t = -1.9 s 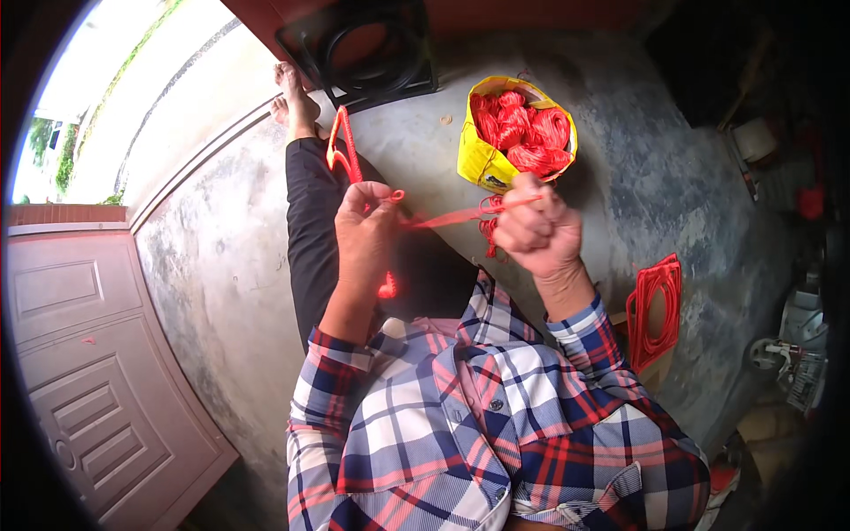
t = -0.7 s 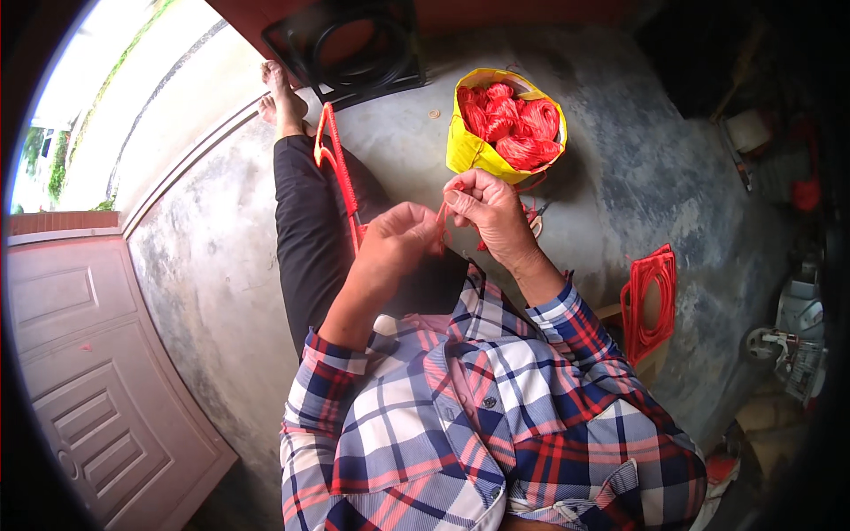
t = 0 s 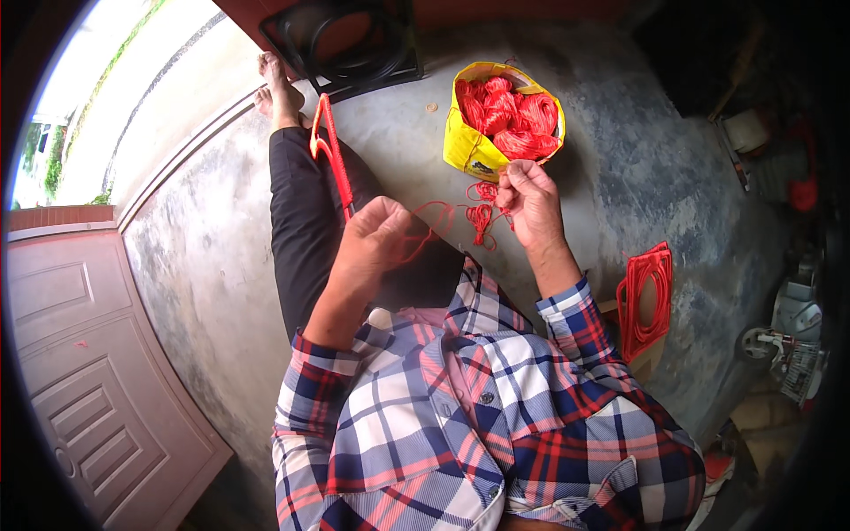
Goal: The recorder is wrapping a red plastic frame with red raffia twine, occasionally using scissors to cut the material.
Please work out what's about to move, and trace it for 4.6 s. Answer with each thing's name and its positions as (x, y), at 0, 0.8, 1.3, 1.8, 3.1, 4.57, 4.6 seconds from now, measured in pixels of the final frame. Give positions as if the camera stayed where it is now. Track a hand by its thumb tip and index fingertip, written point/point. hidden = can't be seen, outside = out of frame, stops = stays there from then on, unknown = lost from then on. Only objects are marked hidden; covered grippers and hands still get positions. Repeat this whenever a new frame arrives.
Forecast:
strand of red raffia twine: (436, 212) (428, 234) (425, 220) (430, 187) (476, 219) (451, 195) (452, 195)
left hand: (406, 209)/(404, 222) (389, 197)/(391, 183) (401, 194)/(398, 182) (416, 211)/(415, 195) (463, 240)/(461, 229) (511, 56)/outside (522, 60)/(537, 26)
right hand: (512, 165)/(509, 169) (445, 250)/(444, 249) (449, 211)/(442, 200) (452, 193)/(449, 196) (527, 187)/(517, 186) (515, 193)/(506, 189) (516, 190)/(507, 187)

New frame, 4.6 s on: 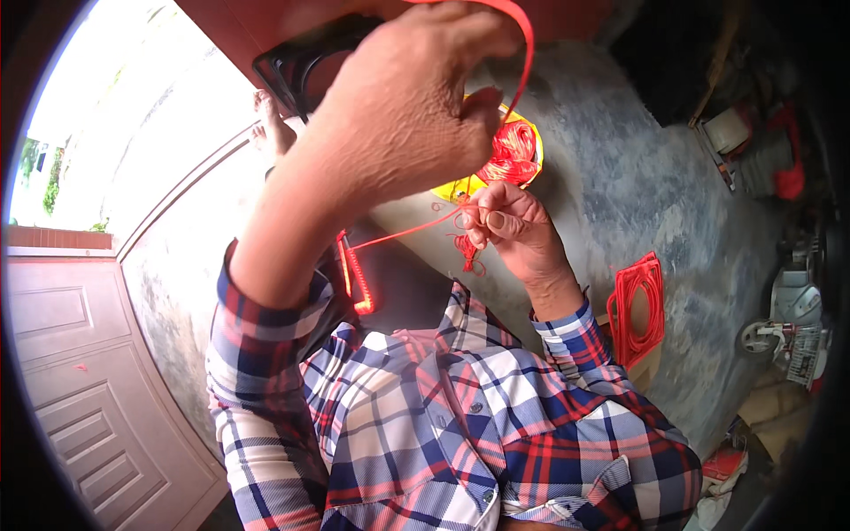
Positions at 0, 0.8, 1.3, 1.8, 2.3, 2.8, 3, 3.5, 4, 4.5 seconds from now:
strand of red raffia twine: (432, 223) (433, 236) (431, 231) (439, 253) (460, 284) (414, 295) (399, 297) (355, 272) (389, 303) (339, 255)
left hand: (487, 93)/(498, 60) (415, 233)/(411, 233) (361, 213)/(368, 222) (404, 251)/(402, 259) (406, 301)/(397, 304) (302, 326)/(305, 335) (360, 337)/(358, 345) (238, 292)/(256, 306) (422, 381)/(417, 377) (272, 280)/(290, 300)
right hand: (493, 215)/(485, 212) (444, 241)/(438, 249) (499, 268)/(504, 268) (497, 249)/(491, 231) (514, 236)/(523, 255) (534, 228)/(537, 242) (507, 234)/(507, 239) (470, 253)/(468, 265) (436, 238)/(421, 219) (424, 185)/(404, 208)

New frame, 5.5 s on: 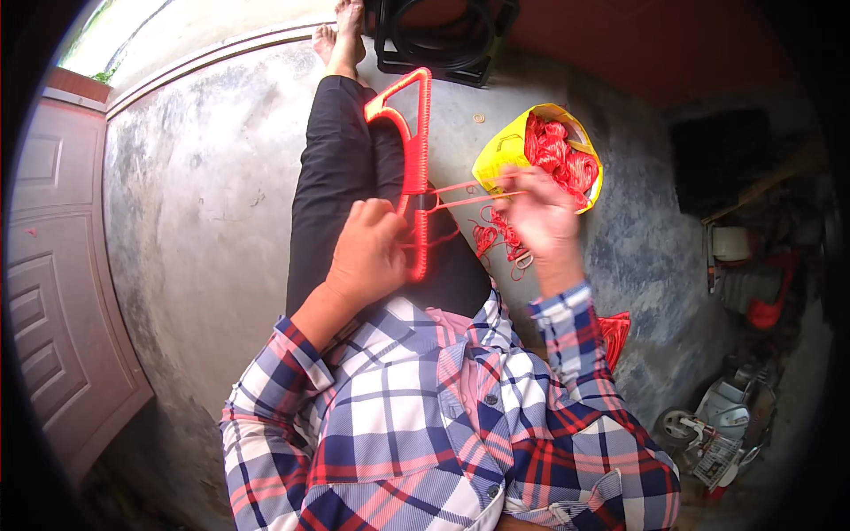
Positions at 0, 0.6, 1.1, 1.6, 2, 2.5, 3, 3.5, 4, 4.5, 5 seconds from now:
strand of red raffia twine: (461, 196) (433, 204) (439, 224) (427, 172) (419, 209) (412, 202) (460, 192) (518, 233) (453, 234) (419, 203) (481, 216)
left hand: (386, 244)/(399, 226) (419, 213)/(423, 199) (419, 207)/(419, 200) (399, 180)/(398, 182) (404, 212)/(407, 210) (407, 203)/(403, 211) (397, 190)/(397, 196) (406, 194)/(409, 191) (415, 209)/(410, 178) (382, 222)/(380, 221) (399, 202)/(403, 188)
right hand: (534, 180)/(524, 172) (532, 226)/(536, 210) (447, 238)/(456, 247) (475, 195)/(467, 195) (419, 218)/(421, 216) (426, 208)/(425, 200) (564, 180)/(560, 186) (676, 266)/(664, 273) (522, 238)/(512, 241) (415, 205)/(415, 202) (593, 230)/(587, 241)

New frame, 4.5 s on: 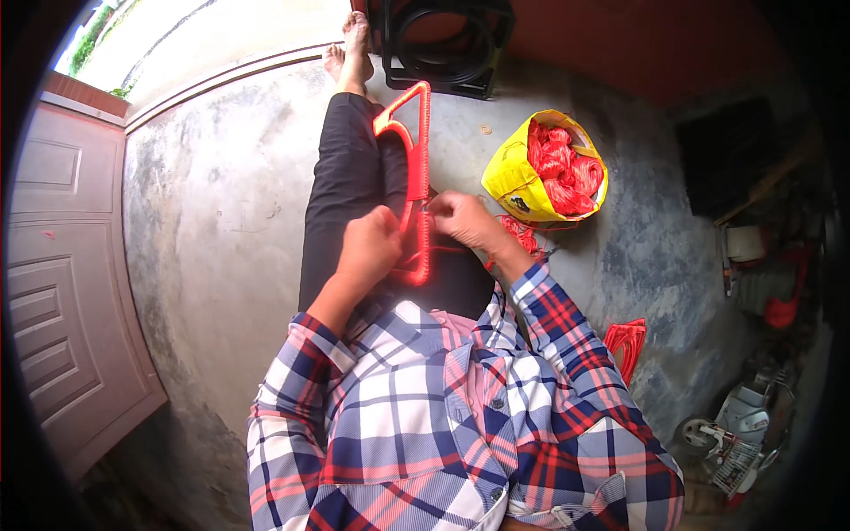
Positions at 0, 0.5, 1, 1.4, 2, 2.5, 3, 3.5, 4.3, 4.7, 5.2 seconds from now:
strand of red raffia twine: (428, 212) (483, 219) (517, 243) (438, 189) (411, 208) (463, 196) (519, 240) (453, 199) (428, 216) (424, 218) (440, 198)
left hand: (393, 232)/(391, 230) (408, 211)/(412, 198) (408, 210)/(406, 197) (399, 226)/(397, 224) (410, 211)/(407, 215) (408, 199)/(409, 201) (411, 203)/(415, 199) (413, 211)/(416, 216) (410, 247)/(404, 245) (406, 248)/(395, 248) (394, 217)/(392, 213)
right hand: (424, 213)/(424, 212) (594, 228)/(589, 239) (684, 309)/(663, 315) (459, 219)/(457, 216) (435, 216)/(431, 205) (573, 164)/(557, 160) (625, 239)/(623, 239) (489, 197)/(481, 201) (426, 225)/(430, 221) (410, 244)/(406, 233) (462, 194)/(459, 190)

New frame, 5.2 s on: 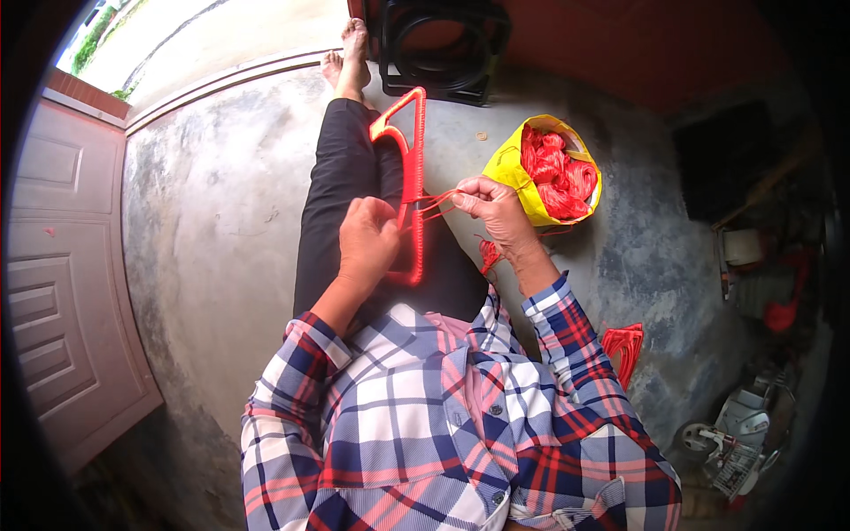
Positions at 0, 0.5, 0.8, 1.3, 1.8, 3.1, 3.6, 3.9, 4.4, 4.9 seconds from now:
strand of red raffia twine: (436, 202) (433, 224) (440, 221) (450, 208) (444, 219) (449, 211) (480, 215) (491, 259) (433, 161) (402, 208)
left hand: (391, 221)/(388, 216) (419, 209)/(417, 194) (421, 211)/(419, 196) (420, 213)/(416, 195) (415, 207)/(418, 198) (414, 206)/(416, 198) (411, 211)/(417, 203) (414, 212)/(416, 205) (401, 197)/(397, 197) (405, 217)/(404, 217)
right hand: (457, 197)/(455, 194) (443, 208)/(436, 213) (456, 195)/(447, 201) (479, 202)/(473, 211) (484, 185)/(483, 169) (478, 203)/(474, 207) (559, 200)/(553, 222) (573, 316)/(581, 320) (502, 190)/(497, 186) (429, 224)/(426, 219)

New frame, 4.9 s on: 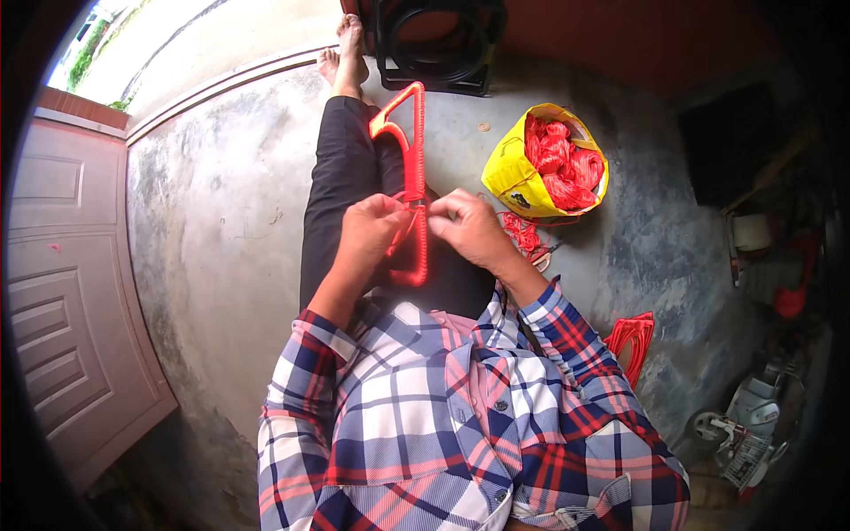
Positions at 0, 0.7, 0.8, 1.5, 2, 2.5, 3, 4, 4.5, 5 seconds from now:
strand of red raffia twine: (405, 206) (463, 175) (472, 180) (478, 228) (460, 247) (426, 217) (455, 230) (433, 199) (420, 204) (442, 195)
left hand: (409, 215)/(408, 214) (407, 201)/(409, 199) (409, 212)/(418, 196) (419, 205)/(420, 199) (458, 253)/(463, 233) (410, 249)/(410, 247) (416, 207)/(423, 200) (399, 220)/(396, 216) (404, 203)/(402, 204) (410, 197)/(412, 198)
right hand: (433, 221)/(431, 216) (521, 127)/(506, 135) (578, 121)/(559, 128) (580, 212)/(567, 230) (471, 248)/(468, 261) (413, 227)/(415, 223) (518, 253)/(521, 261) (447, 213)/(446, 213) (439, 208)/(439, 202) (481, 164)/(472, 167)

